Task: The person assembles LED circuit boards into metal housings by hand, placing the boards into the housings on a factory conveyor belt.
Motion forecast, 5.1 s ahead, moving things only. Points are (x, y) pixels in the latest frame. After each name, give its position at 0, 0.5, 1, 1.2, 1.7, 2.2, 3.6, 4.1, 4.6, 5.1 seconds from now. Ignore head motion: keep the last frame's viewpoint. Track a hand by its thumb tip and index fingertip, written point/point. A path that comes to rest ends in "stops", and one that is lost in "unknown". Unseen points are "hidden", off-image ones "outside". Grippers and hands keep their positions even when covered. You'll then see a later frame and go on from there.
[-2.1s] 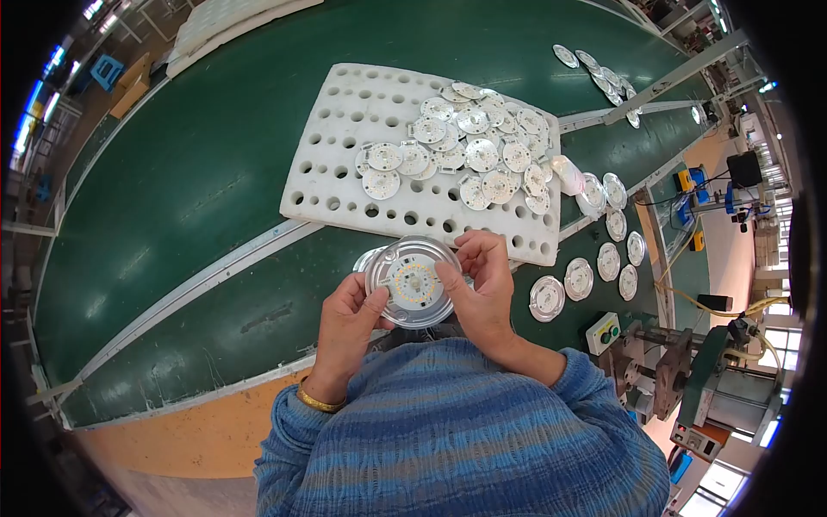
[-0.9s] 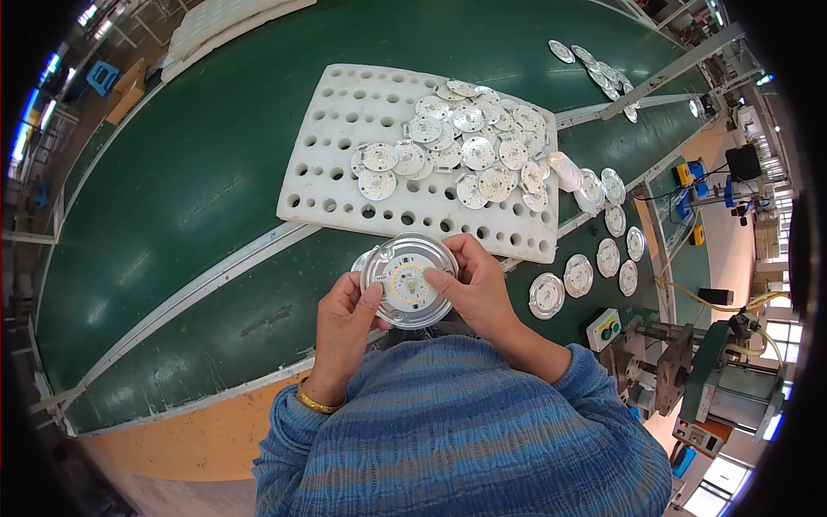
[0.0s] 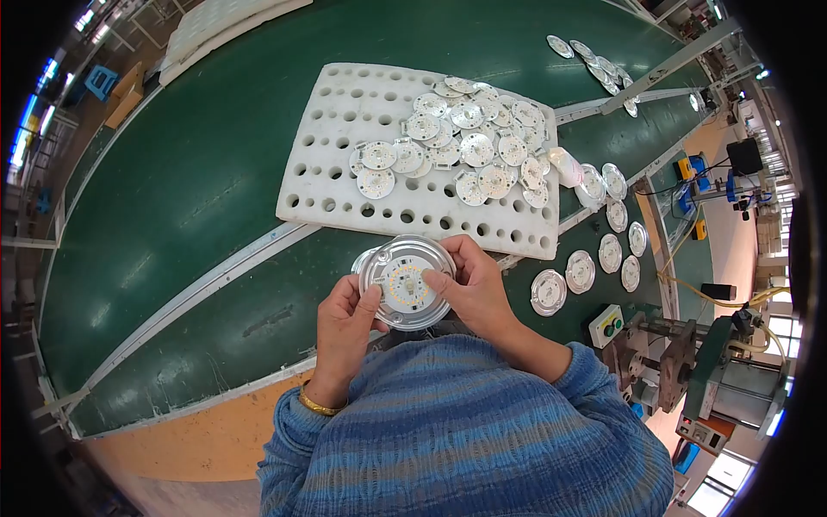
round metal housing with LED board: (407, 283) (406, 285) (406, 285) (405, 284) (404, 282) (403, 274) (550, 344) (560, 332) hidden hidden
left hand: (375, 285)/(381, 284) (375, 286)/(382, 285) (376, 288)/(382, 285) (374, 288)/(380, 285) (368, 283)/(377, 283) (371, 288)/(372, 285) (481, 293)/(479, 292) (432, 309)/(422, 315) (310, 343)/(302, 350) (263, 442)/(273, 444)
right hand: (427, 276)/(433, 257) (427, 278)/(433, 258) (427, 278)/(434, 258) (425, 277)/(432, 257) (427, 272)/(430, 255) (454, 280)/(449, 276) (561, 358)/(559, 357) (567, 355)/(567, 353) (454, 322)/(453, 319) (361, 385)/(362, 387)

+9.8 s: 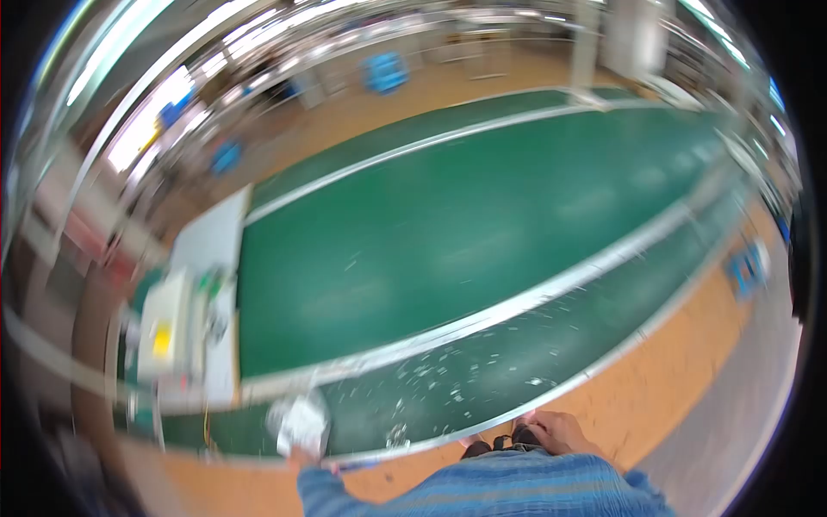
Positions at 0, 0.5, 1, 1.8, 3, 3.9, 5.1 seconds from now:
clear plastic bag with white contents: (300, 424) hidden hidden (749, 236) (753, 177) (737, 174) (736, 174)

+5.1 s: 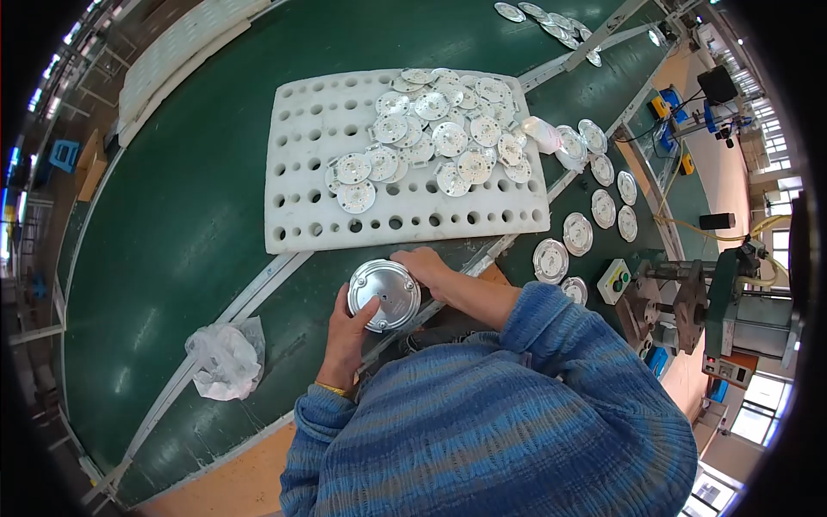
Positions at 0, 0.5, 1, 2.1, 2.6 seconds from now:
stack of round metal housings: (384, 295) (373, 303) (359, 313) (316, 364) (314, 370)
left hand: (376, 301)/(355, 284) (361, 317)/(346, 291) (338, 319)/(345, 302) (342, 340)/(351, 292) (344, 354)/(342, 302)
right hand: (395, 256)/(396, 273) (385, 263)/(394, 270) (369, 276)/(371, 288) (381, 381)/(353, 323) (380, 391)/(350, 340)

